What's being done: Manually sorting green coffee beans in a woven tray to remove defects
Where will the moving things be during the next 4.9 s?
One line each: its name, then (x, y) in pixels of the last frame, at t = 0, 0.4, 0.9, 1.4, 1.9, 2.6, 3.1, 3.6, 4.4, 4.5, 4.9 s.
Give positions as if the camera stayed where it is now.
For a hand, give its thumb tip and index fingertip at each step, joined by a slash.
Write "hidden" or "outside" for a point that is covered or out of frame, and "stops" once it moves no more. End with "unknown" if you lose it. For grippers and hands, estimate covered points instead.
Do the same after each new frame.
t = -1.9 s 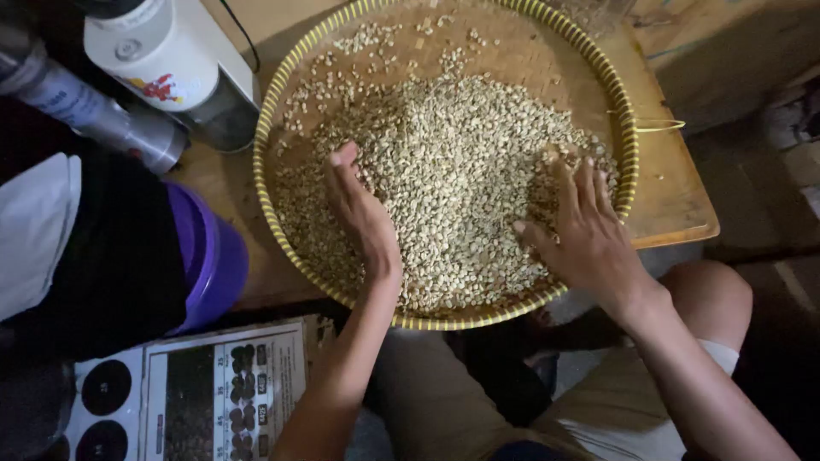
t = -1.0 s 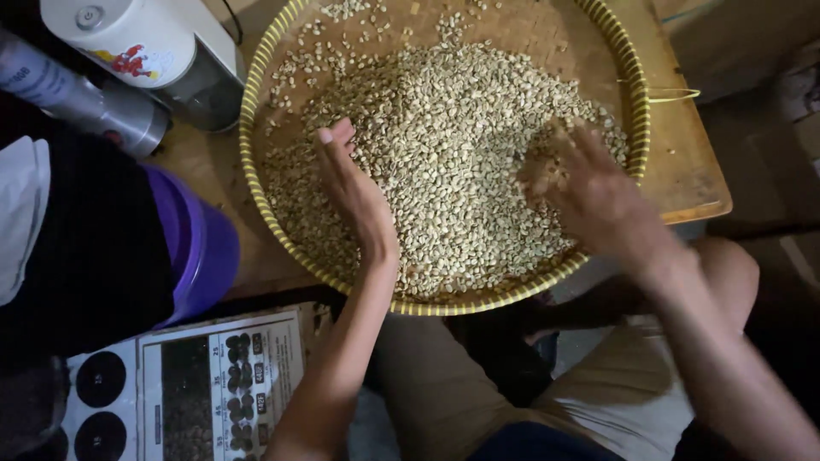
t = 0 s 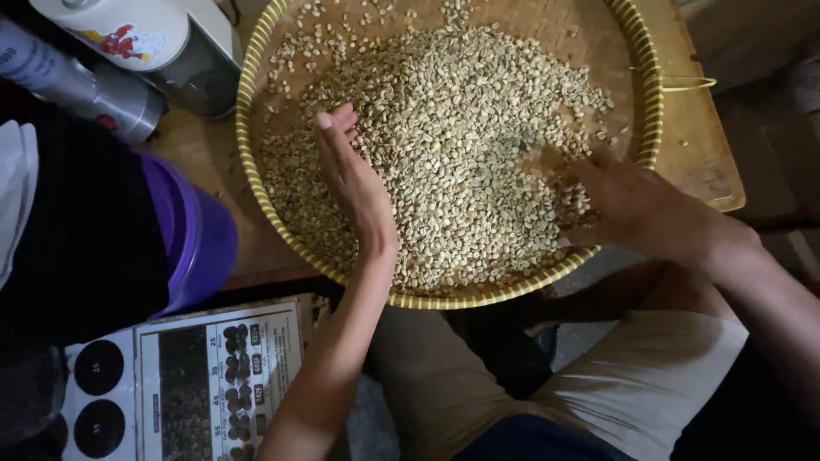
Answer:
left hand: (320, 124)/(347, 105) (347, 118)/(354, 107) (443, 167)/(434, 150) (436, 177)/(433, 169) (423, 167)/(420, 162) (361, 145)/(388, 141) (458, 176)/(430, 151) (425, 169)/(428, 153) (406, 157)/(418, 145) (391, 155)/(412, 148) (453, 171)/(466, 232)
right hand: (566, 248)/(539, 155) (521, 169)/(499, 166) (480, 149)/(472, 139) (478, 183)/(465, 170) (469, 193)/(462, 179) (523, 109)/(510, 126) (486, 176)/(484, 147) (494, 170)/(484, 154) (473, 208)/(468, 189) (476, 206)/(471, 174) (496, 172)/(496, 155)

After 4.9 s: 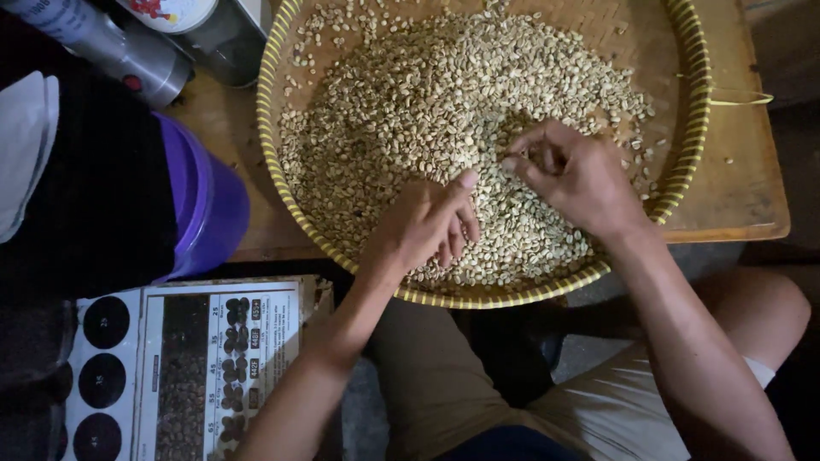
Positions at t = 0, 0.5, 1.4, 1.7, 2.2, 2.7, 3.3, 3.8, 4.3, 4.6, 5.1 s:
left hand: (468, 174)/(475, 236) (379, 135)/(440, 143) (455, 219)/(457, 208) (460, 222)/(464, 207) (461, 203)/(460, 188) (440, 183)/(440, 209) (452, 220)/(456, 214) (455, 201)/(454, 191) (436, 176)/(439, 200) (468, 187)/(490, 225) (427, 139)/(446, 108)
right hand: (514, 177)/(516, 159) (524, 184)/(523, 169) (508, 175)/(519, 167) (506, 178)/(517, 168) (495, 205)/(491, 188) (554, 157)/(542, 162) (522, 145)/(532, 178) (514, 162)/(511, 182) (456, 194)/(455, 190) (533, 88)/(542, 112) (556, 65)/(527, 59)

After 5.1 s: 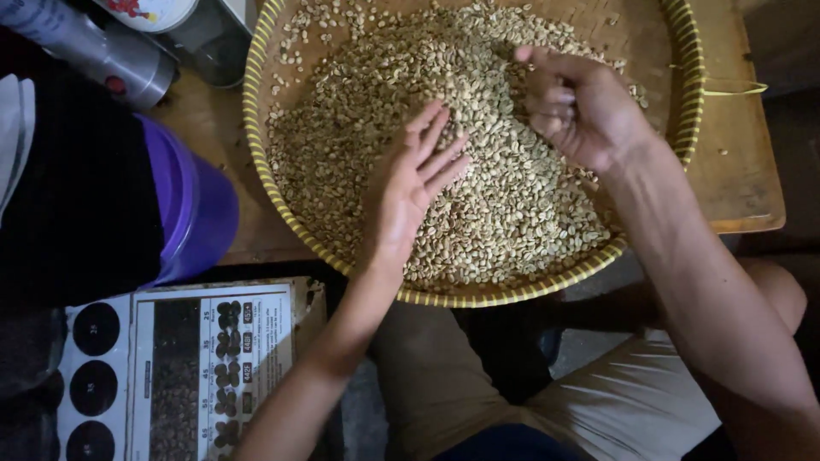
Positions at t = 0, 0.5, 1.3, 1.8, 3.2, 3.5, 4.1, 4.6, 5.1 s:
left hand: (419, 135)/(438, 103) (421, 155)/(422, 127) (380, 142)/(381, 127) (400, 153)/(401, 136) (391, 149)/(386, 131) (406, 148)/(401, 135) (462, 178)/(471, 168) (587, 219)/(597, 214) (478, 115)/(496, 90)
right hand: (550, 57)/(521, 51) (486, 153)/(487, 138) (497, 135)/(484, 112) (486, 126)/(476, 113) (472, 155)/(464, 139) (524, 93)/(532, 87) (560, 90)/(575, 92) (636, 46)/(636, 69) (622, 51)/(625, 73)

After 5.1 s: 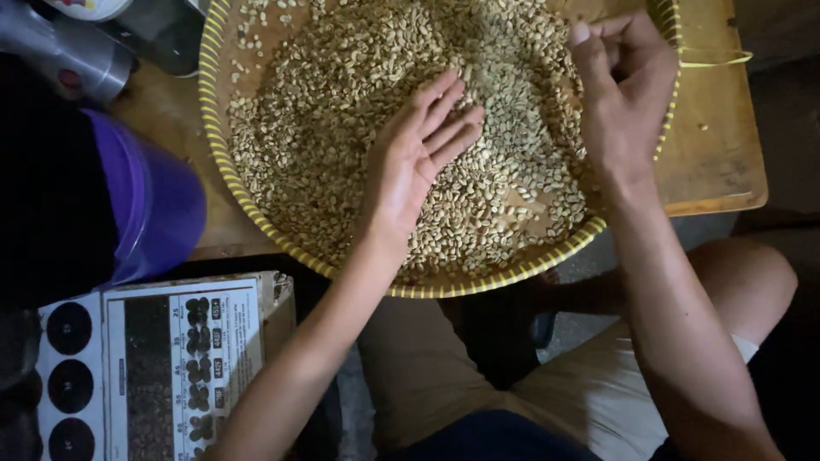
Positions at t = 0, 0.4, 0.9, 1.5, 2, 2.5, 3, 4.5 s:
left hand: (424, 101)/(450, 73) (484, 226)/(485, 211) (485, 224)/(481, 224) (461, 171)/(464, 157) (495, 213)/(493, 202) (505, 228)/(510, 223) (470, 170)/(467, 160) (463, 214)/(476, 201)
right hand: (577, 26)/(584, 50) (510, 103)/(527, 117) (513, 108)/(524, 120) (482, 185)/(479, 183) (537, 106)/(532, 147) (539, 93)/(560, 140) (485, 166)/(494, 201) (481, 154)/(496, 166)

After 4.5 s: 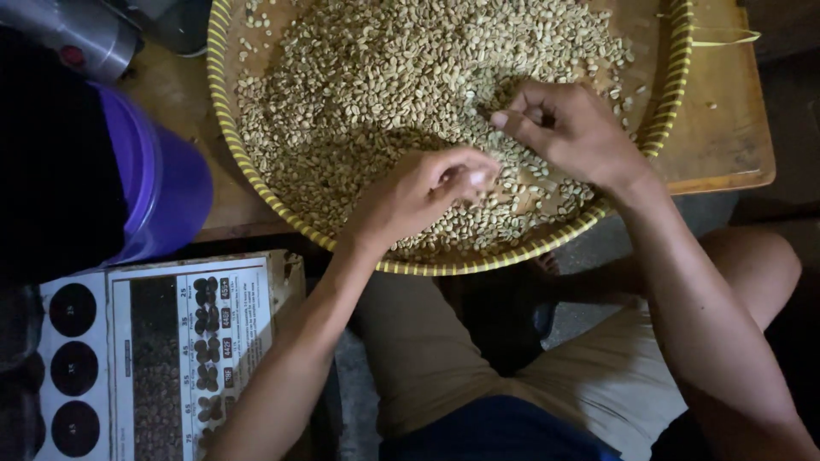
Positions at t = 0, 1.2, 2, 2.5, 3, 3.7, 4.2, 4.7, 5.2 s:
pile of green coffee beans: (416, 105) (421, 100) (422, 96) (426, 96) (431, 90) (426, 92) stops
left hand: (480, 182)/(492, 171) (440, 122)/(466, 138) (498, 83)/(530, 74) (557, 74)/(576, 64) (420, 67)/(441, 30) (436, 90)/(435, 75) (436, 96)/(435, 78) (411, 107)/(423, 82) (447, 145)/(452, 122)
right hand: (497, 123)/(511, 137) (513, 106)/(538, 93) outside/(663, 45) outside/(669, 47) (632, 14)/(624, 61) (501, 103)/(491, 91) (500, 113)/(488, 105) (513, 122)/(484, 127) (478, 186)/(466, 148)

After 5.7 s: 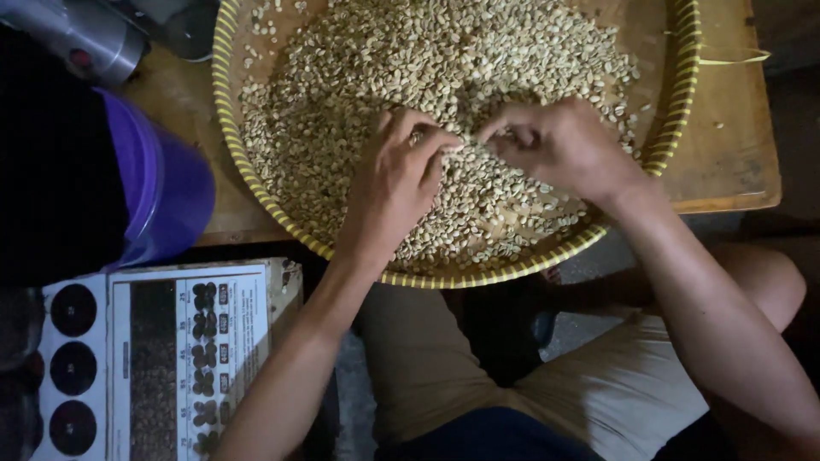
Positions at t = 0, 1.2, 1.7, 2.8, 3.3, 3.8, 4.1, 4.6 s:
left hand: (444, 155)/(448, 139) (451, 214)/(474, 198) (446, 197)/(461, 178) (443, 197)/(470, 163) (446, 199)/(473, 175) (448, 161)/(470, 113) (436, 162)/(460, 120) (450, 164)/(466, 127)
right hand: (491, 147)/(481, 143) (549, 159)/(522, 163) (553, 152)/(521, 143) (548, 171)/(514, 170) (561, 144)/(530, 125) (540, 165)/(509, 143) (552, 152)/(506, 121) (572, 127)/(543, 113)

